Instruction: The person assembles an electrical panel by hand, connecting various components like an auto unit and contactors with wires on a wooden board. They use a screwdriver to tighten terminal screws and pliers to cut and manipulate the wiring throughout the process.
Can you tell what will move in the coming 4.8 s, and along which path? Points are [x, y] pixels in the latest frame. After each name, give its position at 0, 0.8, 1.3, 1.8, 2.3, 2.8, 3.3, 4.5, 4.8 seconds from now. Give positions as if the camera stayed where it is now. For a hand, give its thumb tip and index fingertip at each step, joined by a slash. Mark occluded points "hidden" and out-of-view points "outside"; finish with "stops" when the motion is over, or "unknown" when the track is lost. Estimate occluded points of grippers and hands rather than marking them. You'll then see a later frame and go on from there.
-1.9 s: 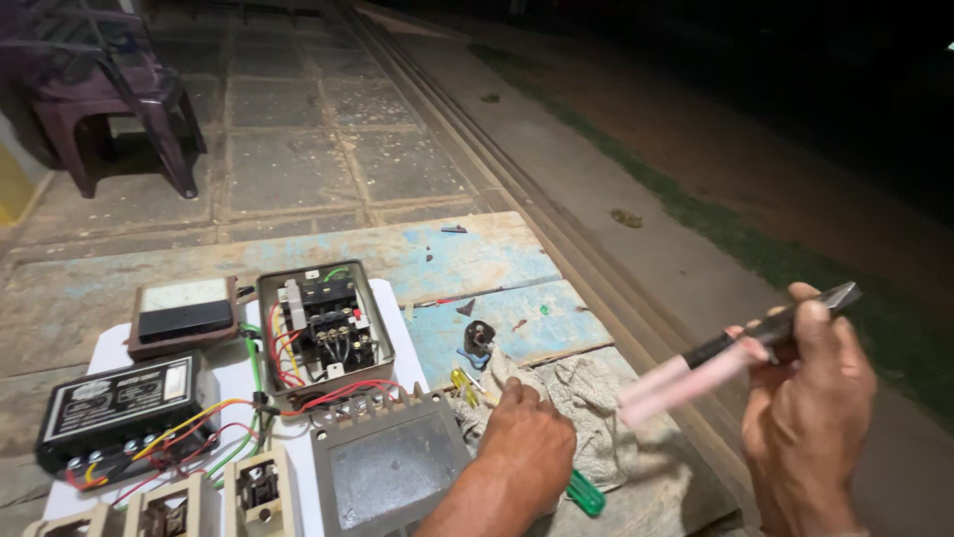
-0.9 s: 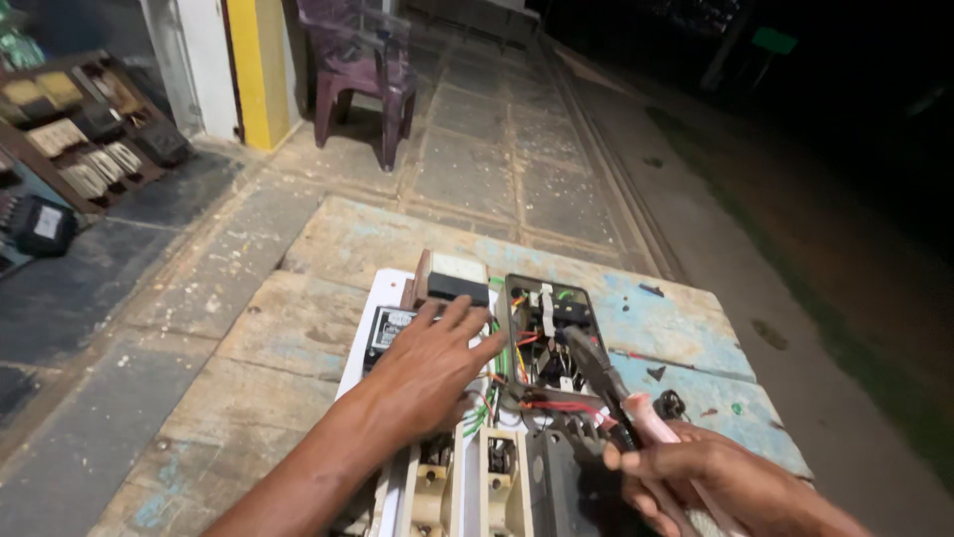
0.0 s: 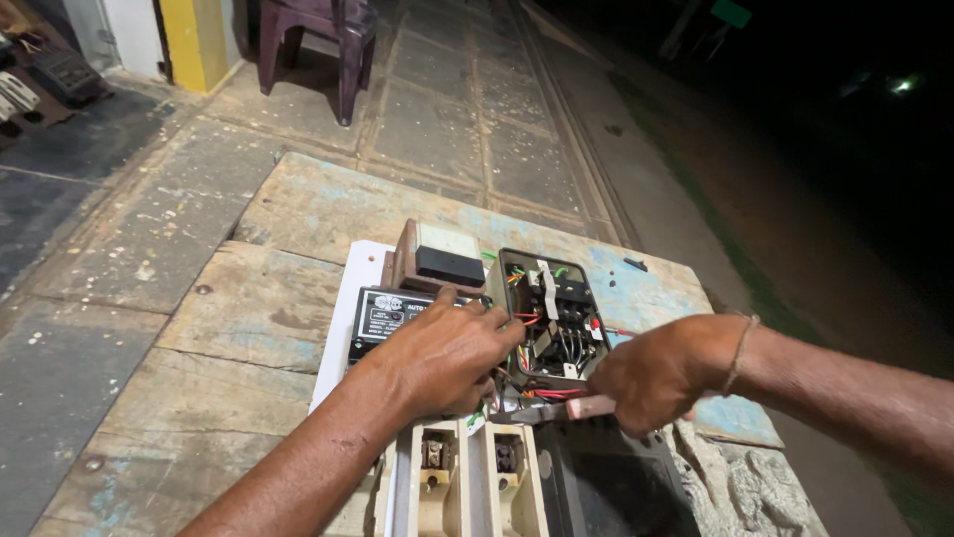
pliers with pink handles: [574, 407] [577, 409] [582, 423] [582, 409] [590, 407] [589, 410] [589, 422] [595, 367] [612, 389]
left hand: [481, 389]/[514, 328] [473, 385]/[514, 332] [468, 376]/[524, 338] [479, 385]/[532, 356] [463, 373]/[527, 350] [466, 373]/[531, 346] [465, 371]/[530, 348] [480, 386]/[511, 359] [493, 373]/[515, 360]
right hand: [622, 417]/[622, 422] [594, 421]/[585, 378] [624, 413]/[609, 381] [624, 431]/[612, 396] [653, 413]/[623, 412] [652, 423]/[603, 409] [649, 441]/[599, 396] [641, 374]/[623, 338] [663, 404]/[626, 378]

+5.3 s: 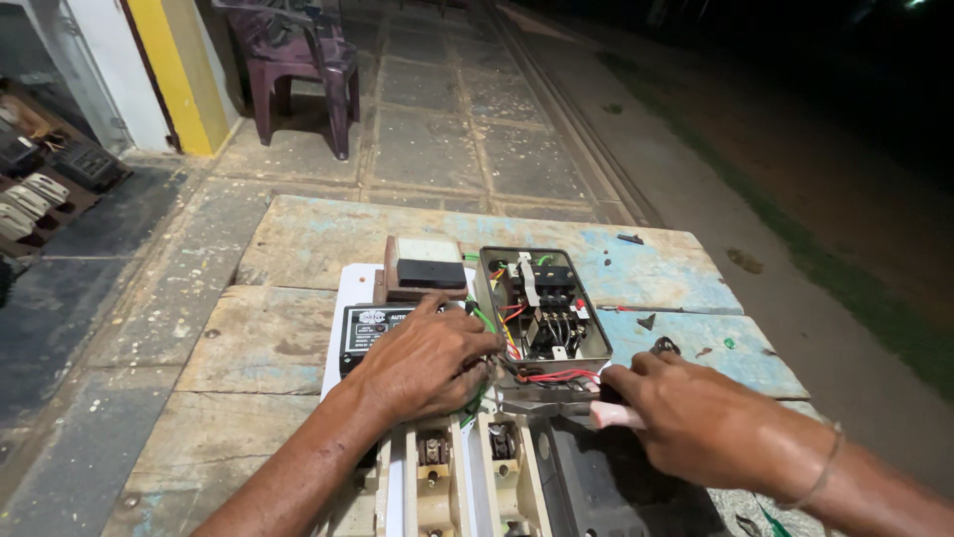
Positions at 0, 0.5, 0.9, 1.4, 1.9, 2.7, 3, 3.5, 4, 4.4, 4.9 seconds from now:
pliers with pink handles: [596, 406] [618, 407] [591, 417] [584, 416] [614, 463] [620, 475] [619, 469] [620, 459] [613, 453] [614, 467] [625, 469]
left hand: [485, 371]/[492, 350] [468, 377]/[468, 356] [469, 390]/[483, 368] [469, 386]/[481, 374] [463, 387]/[474, 370] [456, 381]/[472, 357] [446, 424]/[473, 410] [473, 410]/[470, 406] [477, 425]/[476, 416] [455, 420]/[488, 415] [458, 401]/[484, 371]
right hand: [645, 426]/[617, 392] [640, 434]/[629, 409] [659, 447]/[625, 396] [651, 442]/[627, 391] [676, 499]/[677, 466] [654, 495]/[684, 478] [663, 488]/[683, 466] [651, 495]/[655, 471] [642, 487]/[653, 466] [660, 521]/[649, 486] [657, 506]/[650, 473]

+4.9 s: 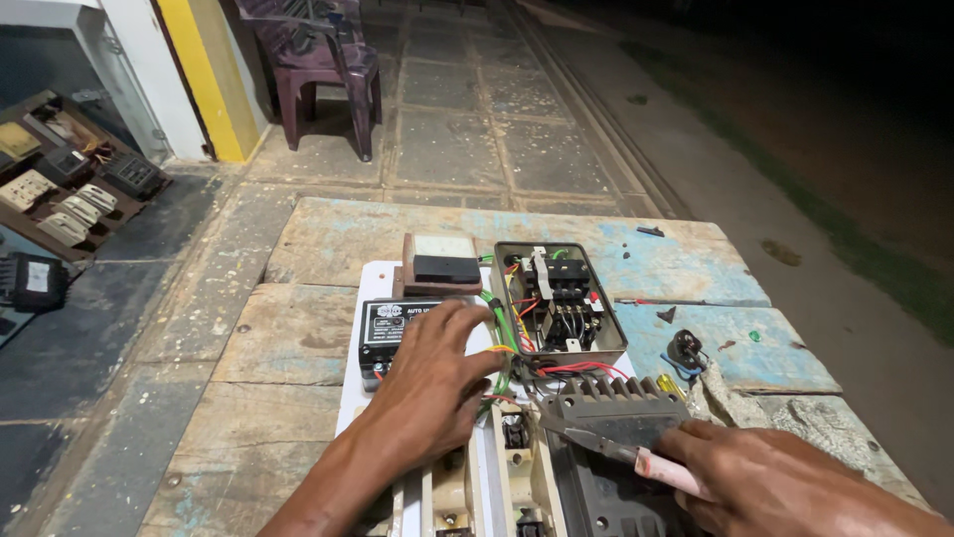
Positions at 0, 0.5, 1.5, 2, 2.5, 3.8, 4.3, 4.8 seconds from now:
pliers with pink handles: [644, 462] [642, 454] [664, 458] [680, 444] [757, 372] [881, 426] [766, 439] [766, 439]
screwdriver with green handle and yellow shaft: hidden hidden hidden hidden [789, 514] [789, 514] [769, 485] [892, 412]
left hand: [476, 393]/[501, 364] [506, 383]/[514, 357] [400, 292]/[404, 225] [489, 416]/[529, 383] [499, 419]/[531, 392] [515, 427]/[533, 404] [510, 416]/[521, 396] [468, 398]/[487, 387]
right hand: [676, 500]/[670, 467] [657, 489]/[670, 467] [678, 502]/[667, 460] [671, 481]/[658, 455] [712, 389]/[724, 385] [796, 473]/[810, 443] [795, 512]/[789, 478] [951, 385]/[937, 374]

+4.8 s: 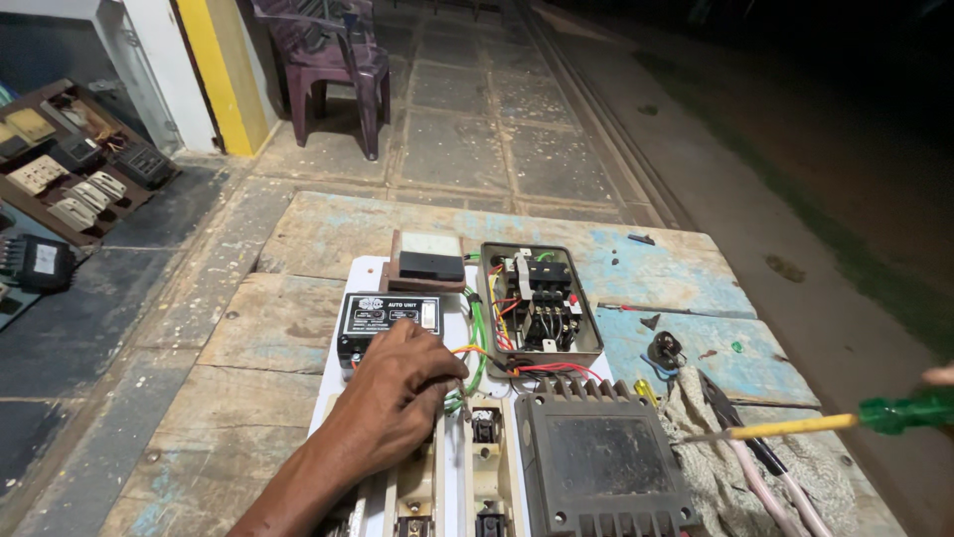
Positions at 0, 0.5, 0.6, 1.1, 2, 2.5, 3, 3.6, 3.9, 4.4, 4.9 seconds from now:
screwdriver with green handle and yellow shaft: [862, 419] [672, 446] [643, 444] [618, 439] [555, 377] [522, 381] [524, 390] [518, 392] [520, 388] [511, 383] [518, 388]
left hand: [439, 386]/[458, 377] [459, 508]/[480, 472] [457, 528]/[482, 483] outside/[477, 476] [456, 462]/[476, 405] [455, 461]/[481, 422] [486, 431]/[497, 422] [487, 423]/[495, 421] [488, 428]/[495, 417] [495, 424]/[504, 400] [500, 428]/[497, 412]
right hand: [919, 394]/[907, 384] [826, 341]/[781, 378] [784, 340]/[742, 372] [741, 338]/[702, 367] [646, 287]/[611, 321] [562, 305]/[543, 354] [560, 320]/[541, 359] [564, 323]/[540, 349] [566, 302]/[533, 352] [561, 296]/[517, 323] [567, 295]/[544, 344]

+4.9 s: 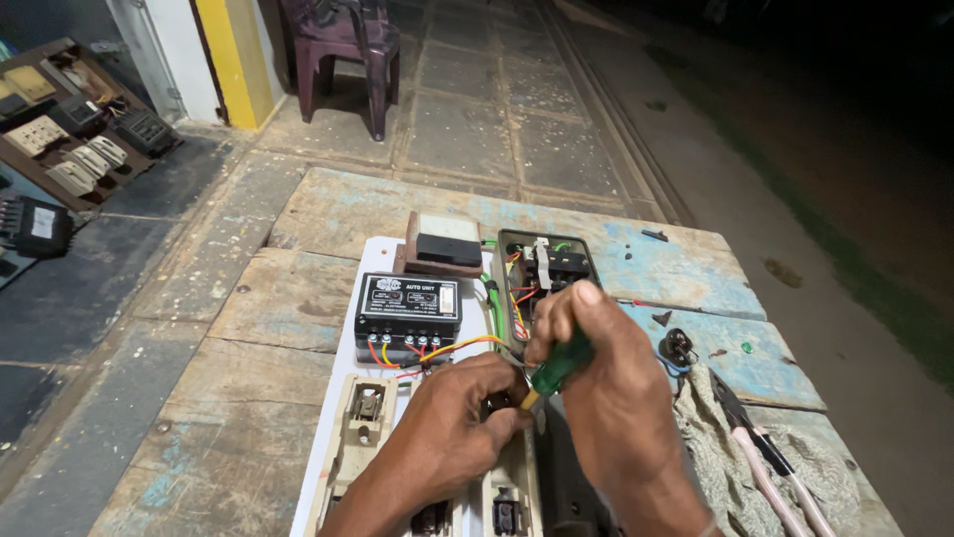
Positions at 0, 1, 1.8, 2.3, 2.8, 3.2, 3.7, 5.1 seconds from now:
left hand: [514, 421]/[510, 405] [511, 424]/[517, 418] [507, 414]/[521, 414] [524, 426]/[529, 417] [408, 414]/[412, 380] [410, 452]/[409, 384] [417, 457]/[412, 389] [423, 454]/[416, 392]
right hand: [598, 289]/[570, 339] [578, 297]/[555, 365] [590, 292]/[545, 344] [598, 283]/[553, 349] [580, 255]/[555, 335] [572, 252]/[547, 332] [588, 243]/[548, 326] [604, 263]/[552, 325]

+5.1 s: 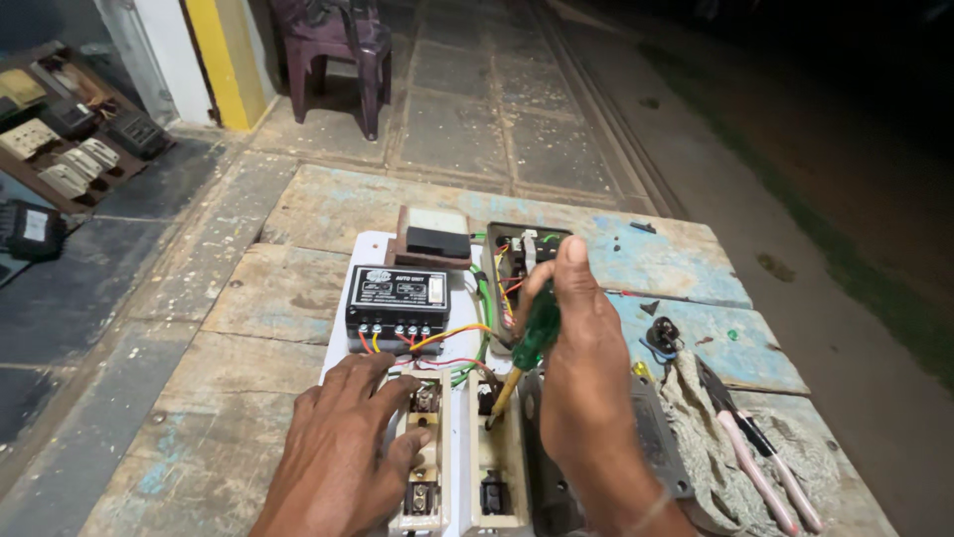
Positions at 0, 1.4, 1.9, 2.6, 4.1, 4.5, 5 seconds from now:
screwdriver with green handle and yellow shaft: [525, 357] [536, 363] [530, 371] [577, 412] [517, 458] [521, 457] [502, 429]
left hand: [414, 441]/[406, 381] [419, 443]/[411, 385] [417, 446]/[410, 389] [413, 447]/[404, 390] [398, 458]/[403, 400] [388, 461]/[410, 405] [384, 467]/[404, 393]
right hand: [578, 248]/[532, 309] [597, 254]/[548, 307] [586, 246]/[546, 330] [680, 286]/[628, 353] [563, 388]/[539, 425] [591, 352]/[546, 394] [542, 357]/[509, 346]

